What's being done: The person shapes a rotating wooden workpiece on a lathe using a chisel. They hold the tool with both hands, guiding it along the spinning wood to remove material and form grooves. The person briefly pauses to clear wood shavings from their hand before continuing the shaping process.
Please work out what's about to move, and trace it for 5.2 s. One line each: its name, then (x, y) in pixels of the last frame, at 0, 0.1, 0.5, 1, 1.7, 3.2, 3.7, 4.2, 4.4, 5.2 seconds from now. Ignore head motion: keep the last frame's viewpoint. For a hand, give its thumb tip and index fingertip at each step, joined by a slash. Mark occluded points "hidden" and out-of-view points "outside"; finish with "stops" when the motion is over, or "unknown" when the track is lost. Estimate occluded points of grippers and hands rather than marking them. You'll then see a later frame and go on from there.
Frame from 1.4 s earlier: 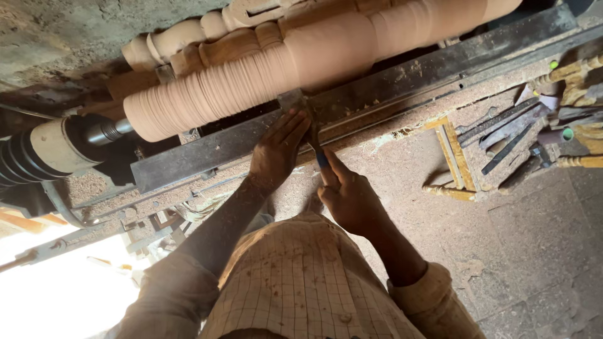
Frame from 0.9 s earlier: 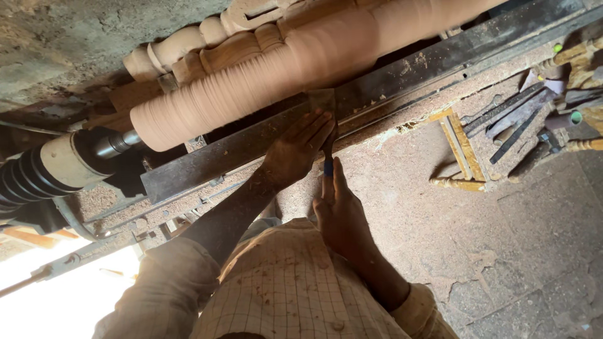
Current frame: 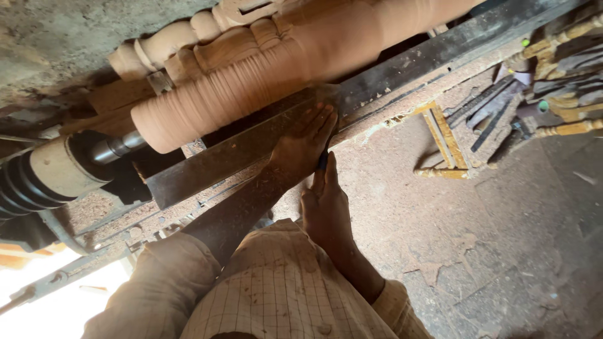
left hand: (326, 141)/(336, 110) (328, 140)/(337, 109) (329, 139)/(339, 105) (331, 136)/(341, 103) (327, 134)/(336, 103) (319, 136)/(333, 106) (315, 134)/(329, 105) (318, 134)/(329, 105) (319, 135)/(328, 106) (313, 132)/(312, 115)
right hand: (307, 193)/(335, 155) (307, 191)/(336, 153) (310, 190)/(339, 153) (306, 190)/(338, 152) (300, 188)/(331, 148) (308, 190)/(334, 149) (312, 189)/(336, 147) (304, 186)/(332, 143) (305, 186)/(330, 143) (349, 180)/(348, 137)

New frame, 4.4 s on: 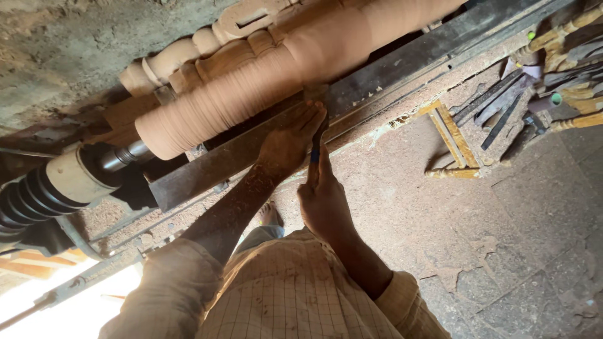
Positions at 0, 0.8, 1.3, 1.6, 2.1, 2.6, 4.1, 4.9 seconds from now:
wide flat chisel with blue-banded wooden handle: (317, 145) (329, 142) (329, 140) (329, 140) (331, 141) (330, 140) (300, 163) (266, 182)
left hand: (316, 137)/(323, 109) (311, 134)/(309, 118) (302, 128)/(309, 114) (301, 134)/(307, 116) (309, 134)/(312, 116) (310, 134)/(310, 114) (275, 156)/(280, 133) (244, 167)/(248, 150)
right hand: (303, 187)/(326, 144) (346, 180)/(344, 138) (347, 177)/(340, 132) (346, 178)/(344, 134) (347, 181)/(341, 135) (345, 179)/(345, 135) (314, 207)/(315, 160) (274, 226)/(273, 172)

